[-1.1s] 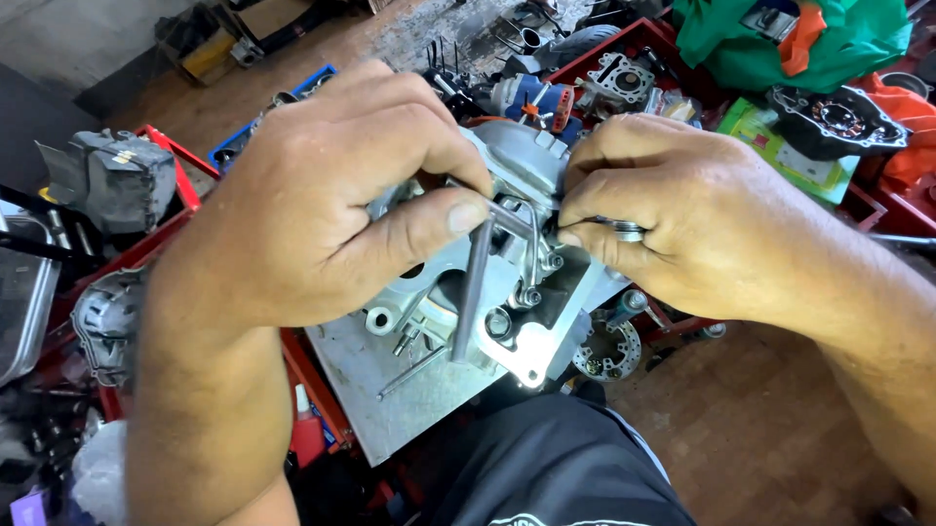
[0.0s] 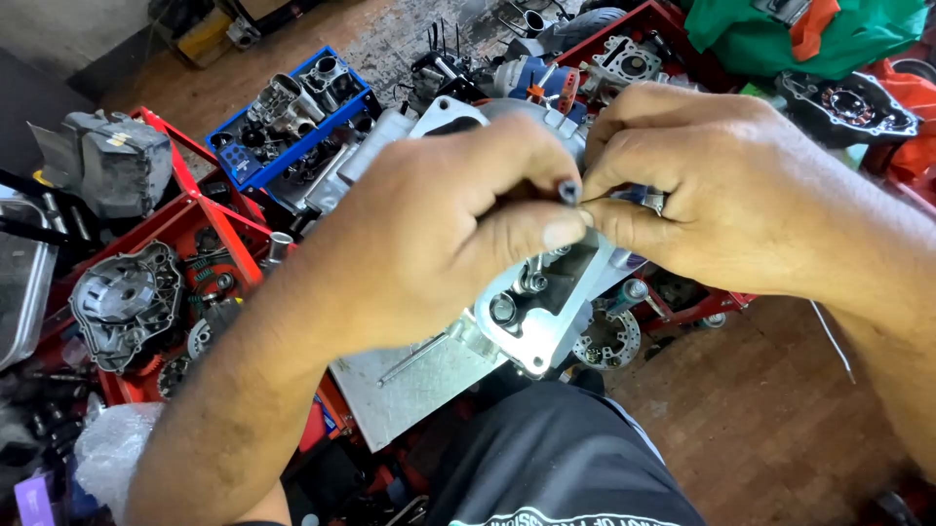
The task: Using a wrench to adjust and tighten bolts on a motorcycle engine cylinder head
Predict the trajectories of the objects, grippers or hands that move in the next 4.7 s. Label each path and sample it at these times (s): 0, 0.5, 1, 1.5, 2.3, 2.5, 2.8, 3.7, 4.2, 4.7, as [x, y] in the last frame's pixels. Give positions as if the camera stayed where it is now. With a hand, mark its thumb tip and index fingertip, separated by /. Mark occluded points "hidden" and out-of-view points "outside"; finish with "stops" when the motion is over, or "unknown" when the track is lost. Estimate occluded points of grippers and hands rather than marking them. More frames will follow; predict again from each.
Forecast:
steel T-handle socket wrench: [567, 193] [585, 198] [601, 203] [539, 174] [480, 175] [480, 176] [482, 175] [441, 155] [225, 246] [380, 339]
metal feeler gauge: [635, 197] [649, 187] [658, 187] [651, 169] [569, 183] [569, 185] [564, 191] [579, 162] [545, 181] [539, 182]
left hand: [574, 224]/[555, 201] [615, 246]/[584, 229] [591, 237]/[590, 251] [563, 182]/[533, 182] [501, 188]/[488, 188] [501, 187]/[488, 191] [503, 184]/[486, 191] [453, 168]/[460, 168] [201, 245]/[231, 228] [390, 344]/[373, 349]
right hand: [589, 218]/[593, 200] [612, 210]/[609, 193] [614, 202]/[629, 203] [590, 201]/[600, 184] [582, 186]/[592, 183] [595, 183]/[590, 188] [581, 188]/[601, 180] [550, 229]/[563, 217] [529, 223]/[542, 210] [523, 235]/[544, 205]

